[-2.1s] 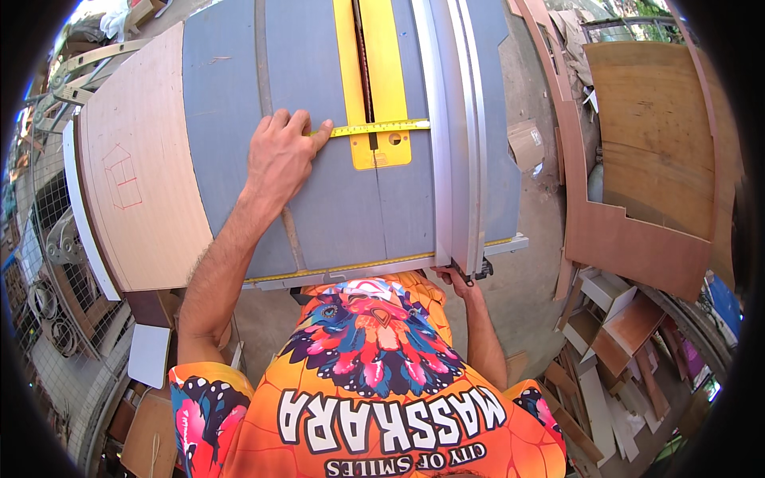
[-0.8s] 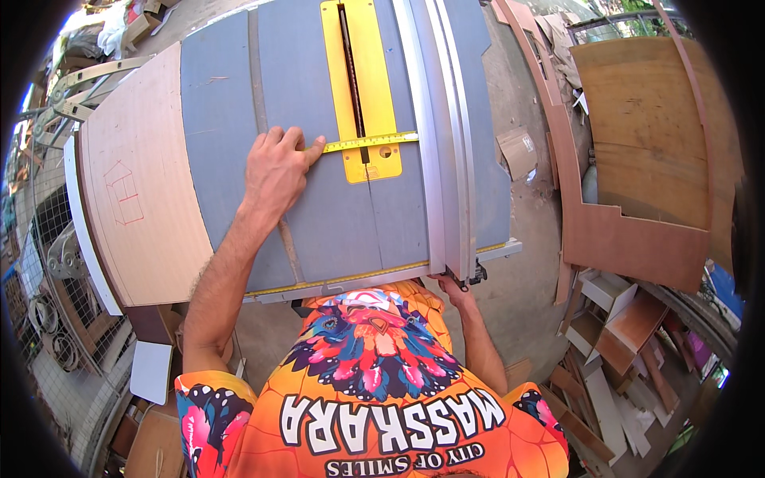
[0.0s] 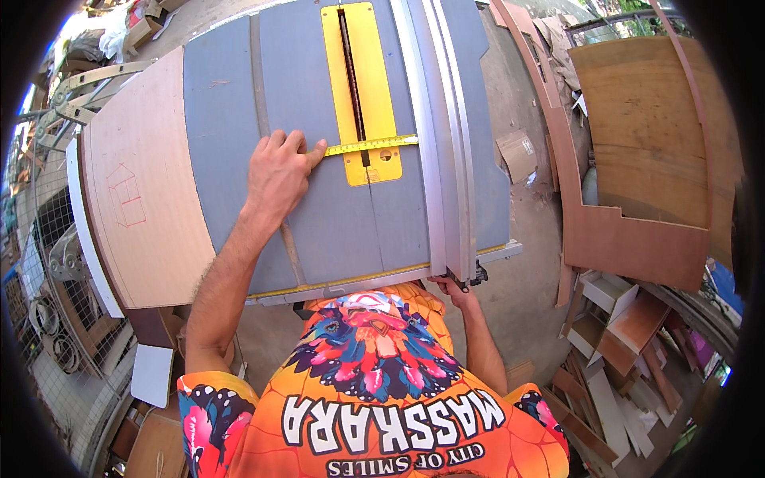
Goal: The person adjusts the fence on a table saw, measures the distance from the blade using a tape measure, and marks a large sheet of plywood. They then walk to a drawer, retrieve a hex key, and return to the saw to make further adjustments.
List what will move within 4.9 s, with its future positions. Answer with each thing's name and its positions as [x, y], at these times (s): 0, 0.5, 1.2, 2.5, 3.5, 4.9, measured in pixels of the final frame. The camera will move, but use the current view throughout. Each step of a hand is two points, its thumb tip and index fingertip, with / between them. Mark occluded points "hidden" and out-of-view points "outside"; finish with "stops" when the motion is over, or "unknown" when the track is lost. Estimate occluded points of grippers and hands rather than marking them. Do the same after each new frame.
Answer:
yellow and black tape measure: [308, 153] [309, 150] [307, 152] [307, 155] [287, 29] [289, 32]
left hand: [298, 158]/[321, 143] [297, 159]/[321, 143] [296, 157]/[321, 143] [295, 157]/[318, 145] [288, 30]/[301, 24] [281, 30]/[301, 28]

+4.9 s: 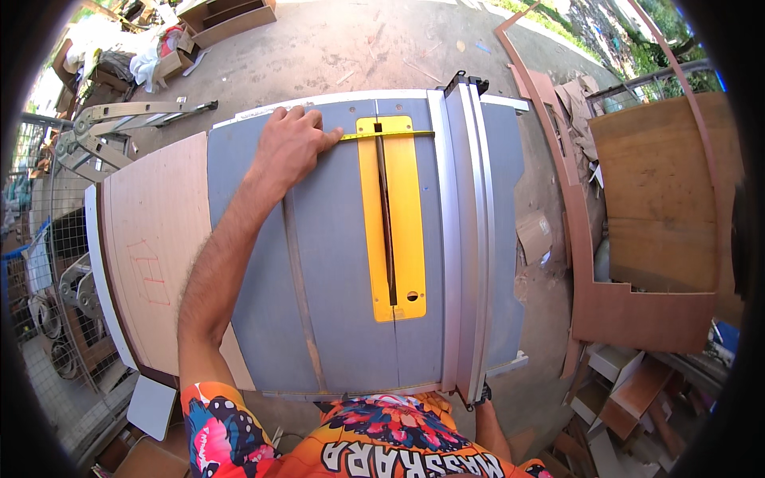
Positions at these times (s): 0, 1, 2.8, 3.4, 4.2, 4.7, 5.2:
yellow and black tape measure: [324, 137] [326, 145] [322, 161] [323, 158] [322, 153] [332, 135] [304, 139]
silver table saw fence: [469, 237] [473, 241] [491, 241] [494, 237] [480, 238] [468, 237] [466, 251]
left hand: [315, 135]/[336, 132] [321, 144]/[336, 137] [327, 147]/[346, 148] [327, 145]/[347, 144] [318, 142]/[350, 139] [317, 135]/[346, 137] [302, 148]/[331, 133]
right hand: [449, 374]/[447, 372] [446, 350]/[445, 348] [447, 344]/[446, 340] [445, 341]/[445, 336] [443, 352]/[443, 345] [443, 373]/[443, 362] [435, 371]/[436, 359]

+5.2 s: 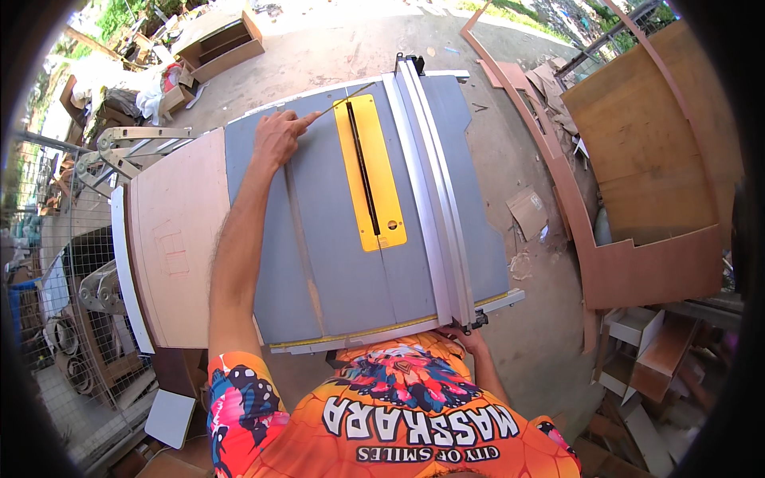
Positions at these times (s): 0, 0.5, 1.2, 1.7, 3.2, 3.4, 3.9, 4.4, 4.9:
yellow and black tape measure: [296, 124] [261, 234] [269, 239] [270, 232] [274, 232] [273, 229] [266, 223] stops
left hand: [295, 129]/[316, 116] [266, 208]/[257, 188] [279, 214]/[268, 194] [278, 213]/[268, 193] [282, 215]/[275, 194] [284, 211]/[277, 192] [289, 185]/[268, 159] [351, 104]/[336, 97] [354, 106]/[336, 101]

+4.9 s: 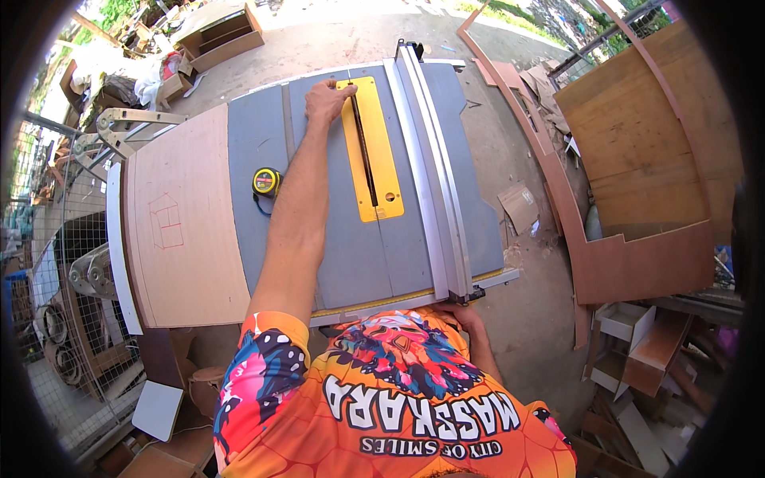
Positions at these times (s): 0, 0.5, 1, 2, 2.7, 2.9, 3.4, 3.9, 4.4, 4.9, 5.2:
left hand: [354, 89]/[336, 85] [352, 90]/[333, 84] [354, 89]/[335, 83] [356, 89]/[334, 84] [275, 124]/[266, 117] [259, 161]/[248, 158] [273, 176]/[253, 169] [273, 176]/[251, 169] [271, 178]/[249, 169] [237, 187]/[224, 174] [228, 277]/[222, 268]

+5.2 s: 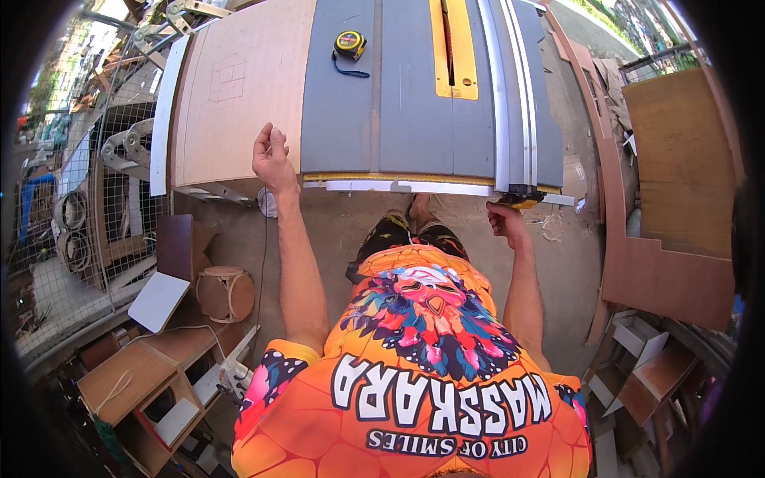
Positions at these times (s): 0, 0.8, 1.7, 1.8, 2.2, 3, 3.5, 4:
yellow and black tape measure: [350, 44] [350, 44] [350, 44] [350, 44] [351, 49] [426, 182] [431, 191] [455, 193]
left hand: [277, 130]/[272, 125] [305, 174]/[298, 181] [319, 81]/[302, 64] [334, 64]/[316, 43] [362, 54]/[350, 31] [409, 170]/[413, 168] [409, 182]/[409, 174] [425, 174]/[432, 174]
right hand: [488, 205]/[492, 215] [482, 196]/[488, 208] [341, 164]/[351, 136] [339, 178]/[348, 149] [382, 177]/[397, 155] [409, 206]/[434, 141] [413, 217]/[438, 146] [433, 213]/[468, 149]

